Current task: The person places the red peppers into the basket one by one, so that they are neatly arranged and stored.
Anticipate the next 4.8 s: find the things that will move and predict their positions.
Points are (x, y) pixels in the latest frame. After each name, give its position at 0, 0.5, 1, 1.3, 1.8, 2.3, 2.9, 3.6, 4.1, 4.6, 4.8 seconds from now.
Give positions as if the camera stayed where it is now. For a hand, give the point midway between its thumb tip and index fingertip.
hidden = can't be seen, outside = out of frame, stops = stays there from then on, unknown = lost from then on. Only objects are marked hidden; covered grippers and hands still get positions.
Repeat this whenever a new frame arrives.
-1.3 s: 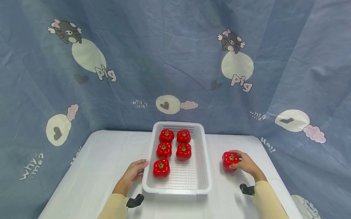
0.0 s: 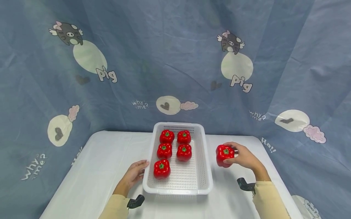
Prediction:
red bell pepper: (225, 156) (216, 155) (207, 156) (203, 157) (197, 161) (191, 163) (188, 165) (187, 169) stops
right hand: (218, 153) (210, 152) (200, 153) (196, 155) (190, 158) (184, 160) (180, 163) (180, 167) stops

